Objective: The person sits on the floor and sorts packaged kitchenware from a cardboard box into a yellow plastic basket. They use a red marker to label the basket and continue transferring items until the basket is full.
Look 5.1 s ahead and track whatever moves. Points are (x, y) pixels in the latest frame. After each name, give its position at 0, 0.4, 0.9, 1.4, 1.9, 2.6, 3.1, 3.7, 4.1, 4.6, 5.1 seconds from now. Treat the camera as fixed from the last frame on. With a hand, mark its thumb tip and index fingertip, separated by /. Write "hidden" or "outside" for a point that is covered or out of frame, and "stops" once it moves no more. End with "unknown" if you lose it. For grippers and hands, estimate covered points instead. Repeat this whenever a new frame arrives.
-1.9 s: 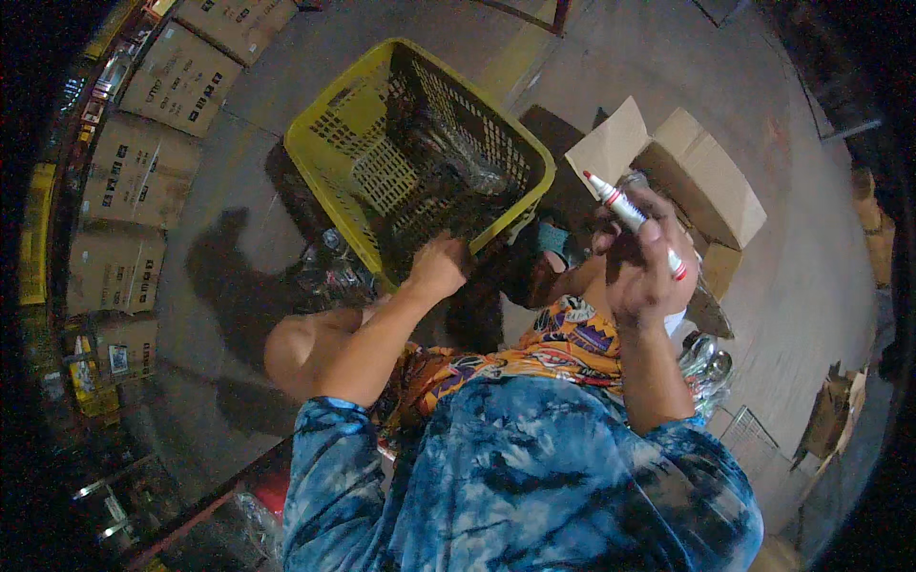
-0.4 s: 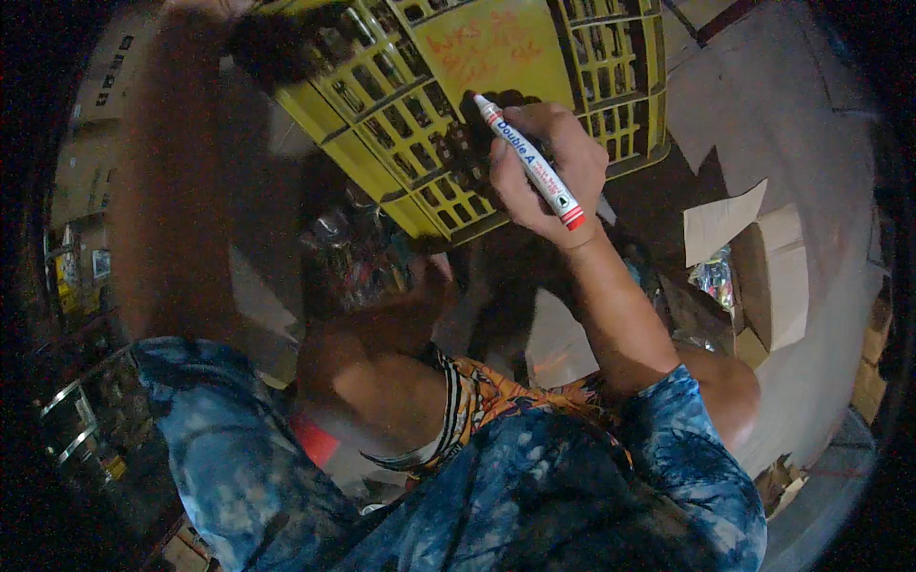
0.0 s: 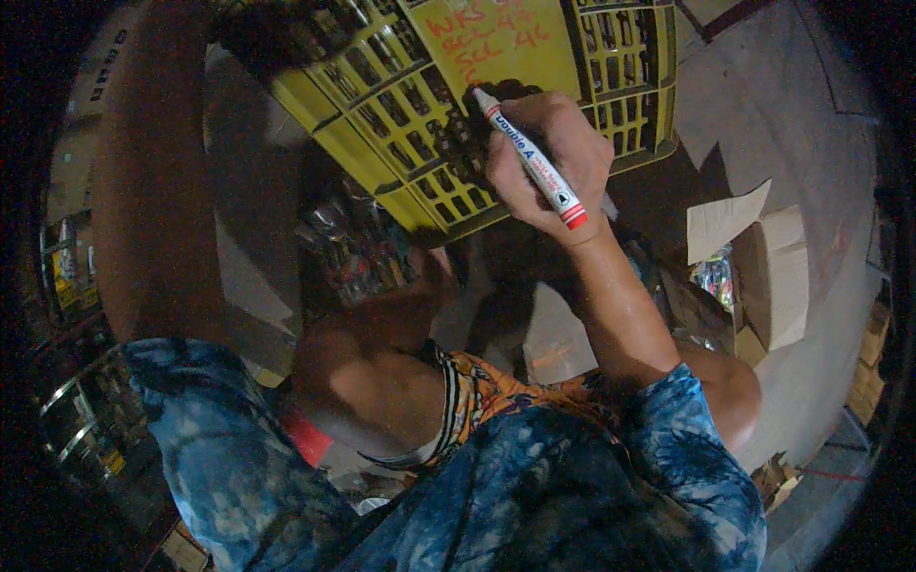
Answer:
yellow plastic basket: (465, 86) (465, 86) (464, 84) (458, 90) (454, 87) (455, 81) (488, 80) (536, 153) (561, 177) (527, 161) (512, 159)
red marker with white barrel: (531, 157) (544, 146) (553, 143) (573, 132) (578, 134) (584, 130) (619, 292) (632, 452) (692, 456) (687, 421) (661, 421)
left hand: outside outside outside outside outside outside outside (496, 270)/(485, 245) (506, 292)/(498, 264) (525, 239)/(513, 198) (491, 278)/(482, 249)
right hand: (499, 131)/(509, 111) (508, 121)/(520, 100) (521, 114)/(537, 93) (542, 105)/(555, 84) (545, 102)/(557, 84) (558, 96)/(570, 82) (589, 287)/(623, 247) (608, 463)/(642, 445) (650, 510)/(706, 457) (673, 413)/(699, 416) (652, 413)/(669, 420)

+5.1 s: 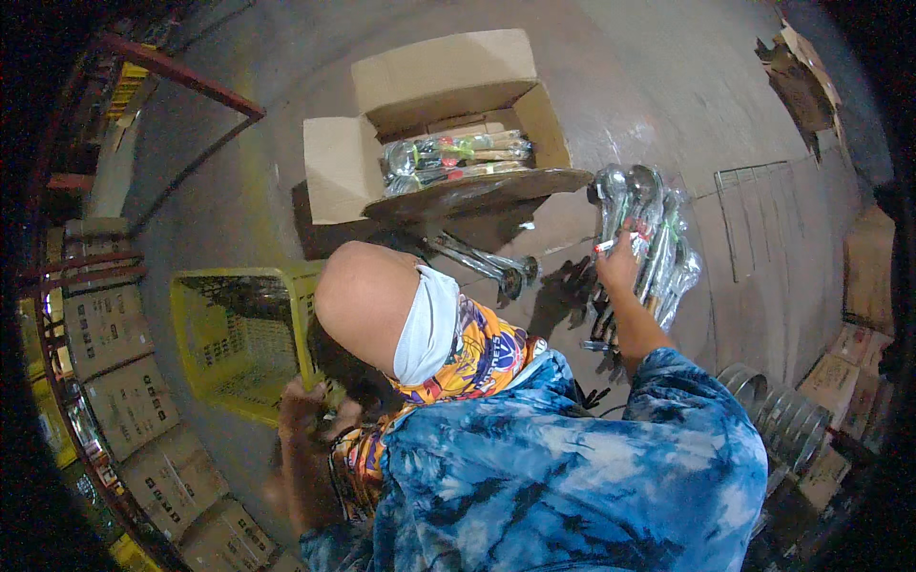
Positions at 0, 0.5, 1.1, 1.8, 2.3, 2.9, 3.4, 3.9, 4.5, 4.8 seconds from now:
yellow plastic basket: (255, 343) (255, 340) (255, 345) (251, 349) (261, 345) (261, 347) (260, 342) (228, 337) (225, 346) (237, 345)
red marker with white barrel: (615, 242) (594, 251) (583, 260) (545, 268) (544, 252) (543, 243) (554, 232) (573, 236) (564, 238) (593, 264)
loose steel ladle: (497, 257) (497, 257) (497, 257) (498, 262) (495, 254) (505, 248) (509, 234) stops
left hand: (326, 385)/(315, 377) (322, 383)/(318, 385) (319, 381)/(316, 374) (320, 386)/(311, 376) (320, 385)/(313, 380) (321, 385)/(313, 373) (322, 376)/(310, 370) (202, 365)/(202, 367) (193, 373)/(193, 369) (205, 373)/(197, 370)
right hand: (599, 251)/(620, 231) (582, 265)/(597, 238) (572, 274)/(584, 247) (538, 287)/(547, 253) (530, 272)/(539, 247) (541, 252)/(545, 241) (545, 239)/(554, 227) (558, 232)/(558, 222) (547, 237)/(548, 219) (594, 279)/(591, 245)

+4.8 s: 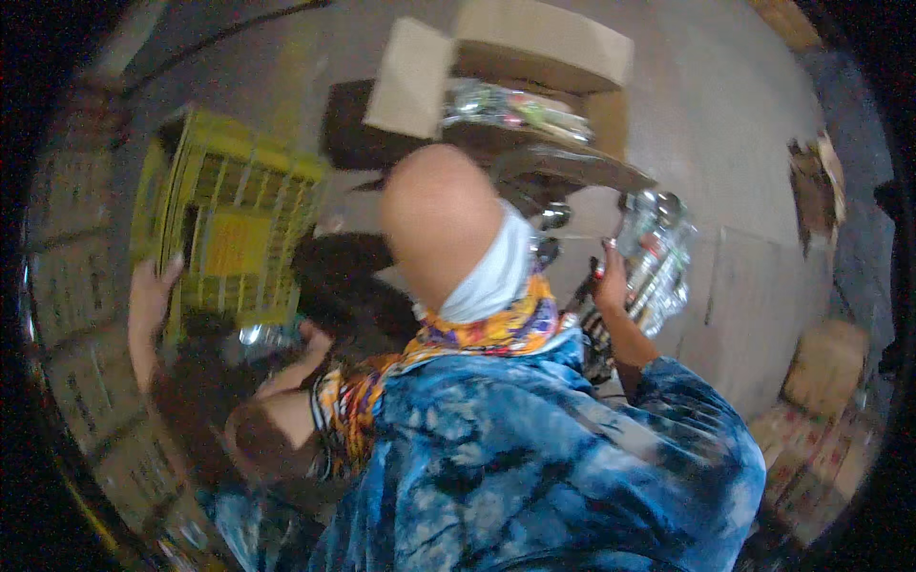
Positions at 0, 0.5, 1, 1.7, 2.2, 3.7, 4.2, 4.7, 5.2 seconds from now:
yellow plastic basket: (226, 232) (247, 224) (251, 228) (252, 227) (251, 229) (248, 233) (241, 226) stops
red marker with white barrel: (603, 262) (621, 292) (626, 267) (621, 271) (621, 272) (582, 103) (568, 136) (555, 163) (554, 163)
left hand: (181, 256)/(170, 251) (283, 277)/(277, 270) (306, 281)/(299, 275) (314, 285)/(308, 284) (307, 280)/(300, 276) (318, 292)/(310, 285) (312, 298)/(302, 290) stops
right hand: (598, 276)/(607, 244) (612, 301)/(629, 287) (615, 274)/(634, 255) (609, 283)/(629, 262) (609, 281)/(630, 260) (568, 119)/(577, 104) (549, 142)/(566, 135) (532, 172)/(551, 163) (535, 175)/(550, 164)

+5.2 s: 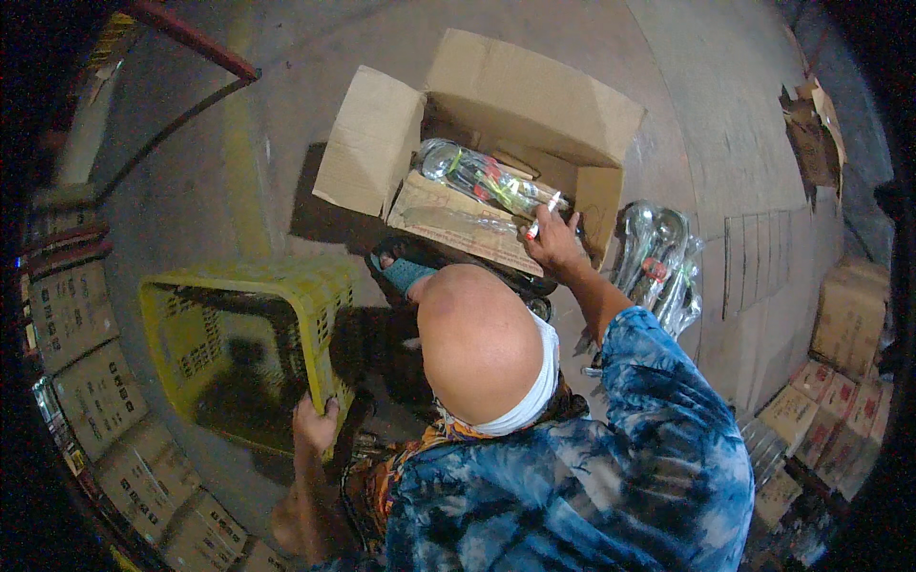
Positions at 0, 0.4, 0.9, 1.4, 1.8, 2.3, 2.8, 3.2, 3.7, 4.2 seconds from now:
yellow plastic basket: (248, 355) (251, 363) (249, 360) (211, 381) (201, 382) (209, 379) (223, 375) stops
red marker with white barrel: (544, 214) (549, 214) (557, 208) (566, 208) (546, 159) (264, 379) (260, 394) (252, 391) (251, 387) (242, 385)
open cardboard box: (497, 166) (500, 166) (495, 155) (501, 145) (478, 188) stops
left hand: (333, 402)/(323, 395) (326, 399)/(322, 398) (331, 392)/(322, 393) (191, 404)/(191, 399) (161, 409)/(166, 408) (159, 399)/(160, 398) (154, 388)/(161, 394) (152, 388)/(148, 374) (152, 388)/(143, 373) (147, 385)/(134, 373)
right hand: (527, 233)/(540, 215) (528, 231)/(542, 215) (532, 226)/(550, 202) (541, 215)/(559, 199) (530, 167)/(535, 146) (258, 383)/(238, 379) (250, 396)/(243, 394) (246, 395)/(233, 392) (241, 390)/(230, 388) (233, 386)/(223, 383)

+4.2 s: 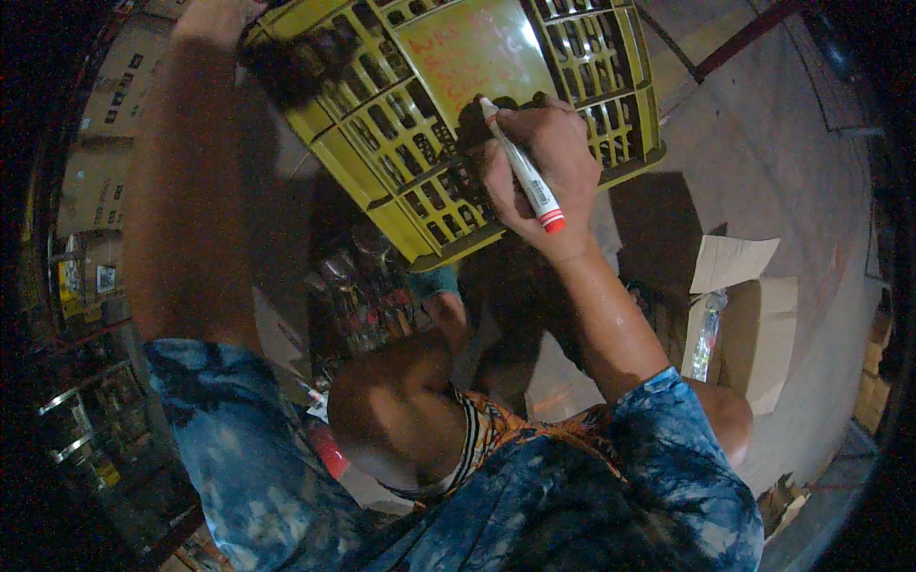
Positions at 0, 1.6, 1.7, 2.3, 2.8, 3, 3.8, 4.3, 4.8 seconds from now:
yellow plastic basket: (465, 103) (455, 28) (456, 24) (460, 37) (397, 54) (408, 96) (423, 138) (431, 161) (419, 163)
red marker with white barrel: (522, 164) (559, 122) (557, 120) (555, 124) (866, 329) (759, 501) (616, 531) (647, 494) (662, 486)
left hand: outside outside outside outside outside (303, 16)/(296, 11) (340, 95)/(313, 59) (352, 129)/(319, 88) (339, 148)/(304, 98)
right hand: (498, 143)/(505, 124) (541, 115)/(544, 83) (540, 113)/(543, 82) (525, 116)/(529, 79) (846, 321)/(868, 301) (761, 489)/(770, 489) (616, 523)/(623, 529) (643, 484)/(650, 499) (660, 476)/(671, 491)

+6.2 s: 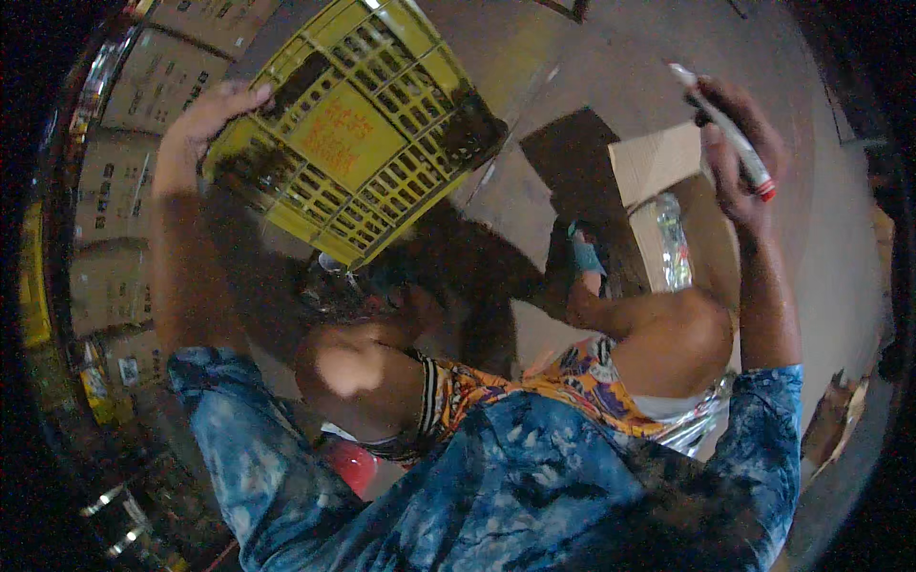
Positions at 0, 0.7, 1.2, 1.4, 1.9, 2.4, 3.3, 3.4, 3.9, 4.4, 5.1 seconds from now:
yellow plastic basket: (355, 132) (333, 147) (322, 143) (300, 141) (299, 126) (344, 139) (338, 116) (341, 113) (318, 105) (325, 96) (280, 98)
red marker with white barrel: (727, 132) (377, 160) (315, 235) (348, 255) (405, 214) (469, 203) (354, 180) (353, 196) (370, 178) (387, 121) (375, 105)
left hand: (268, 90)/(272, 106) (239, 84)/(224, 84) (242, 125)/(238, 117) (231, 142)/(226, 134) (211, 152)/(209, 145) (221, 140)/(230, 127) (251, 104)/(262, 90) (246, 109)/(256, 98) (224, 110)/(233, 107) (256, 56)/(270, 66) (181, 122)/(219, 59)
right hand: (710, 124)/(703, 85) (363, 156)/(356, 137) (307, 254)/(316, 198) (326, 278)/(357, 214) (379, 227)/(409, 205) (437, 204)/(452, 162) (334, 180)/(336, 157) (336, 192)/(337, 174) (345, 191)/(389, 134) (365, 123)/(364, 106) (355, 110)/(354, 95)

